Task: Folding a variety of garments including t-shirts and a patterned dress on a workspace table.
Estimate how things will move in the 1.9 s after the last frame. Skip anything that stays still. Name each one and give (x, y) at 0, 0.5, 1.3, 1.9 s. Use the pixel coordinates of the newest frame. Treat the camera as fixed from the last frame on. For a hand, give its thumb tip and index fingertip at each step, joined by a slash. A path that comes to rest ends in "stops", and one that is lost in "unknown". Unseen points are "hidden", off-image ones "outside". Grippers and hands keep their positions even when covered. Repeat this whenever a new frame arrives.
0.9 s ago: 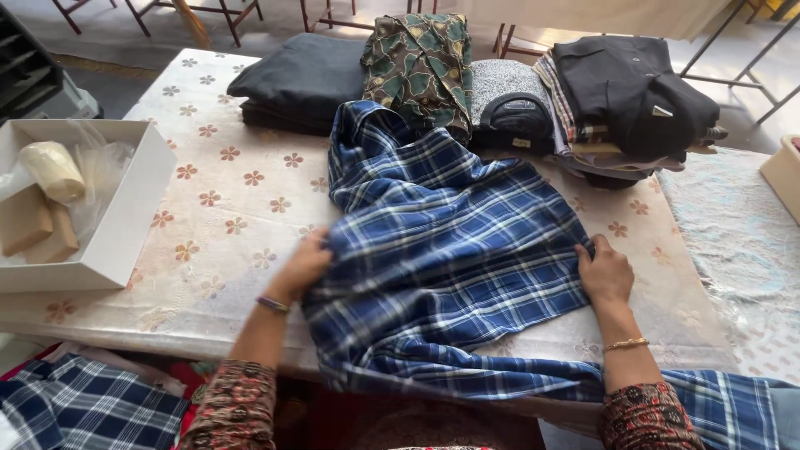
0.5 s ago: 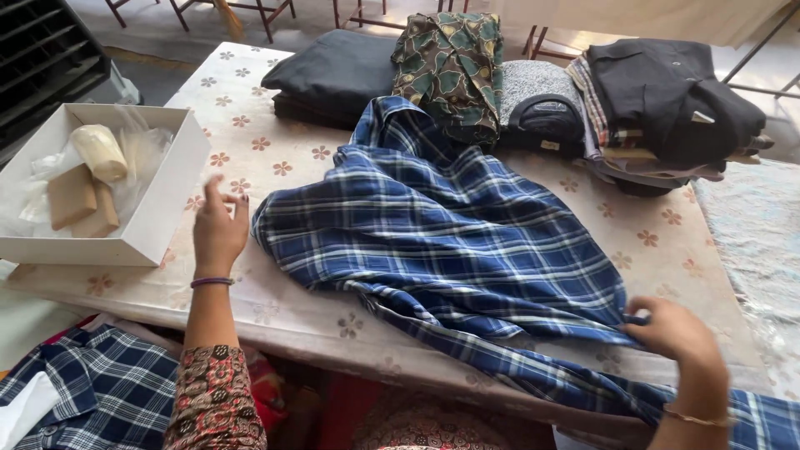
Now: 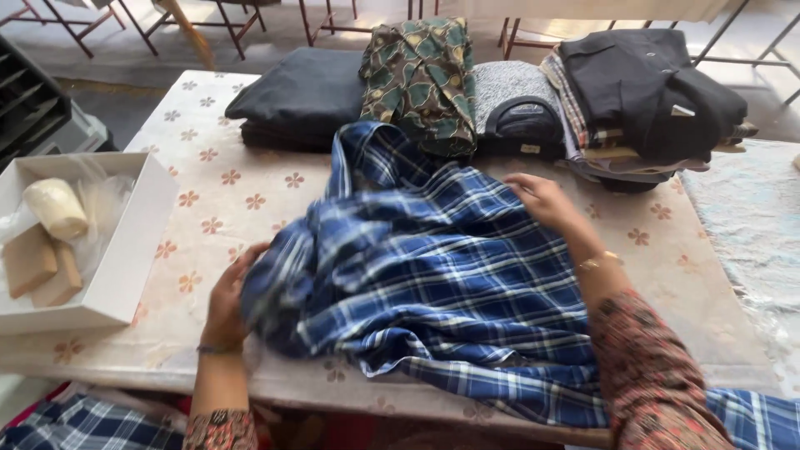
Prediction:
blue plaid long-sleeved shirt: (438, 269) (459, 268) (413, 281) (420, 299)
left hand: (279, 270)/(288, 252) (316, 308)/(317, 287) (303, 214)/(287, 211) (342, 195)/(314, 183)
right hand: (511, 189)/(506, 179) (484, 184)/(489, 173) (562, 198)/(565, 194) (558, 244)/(565, 230)

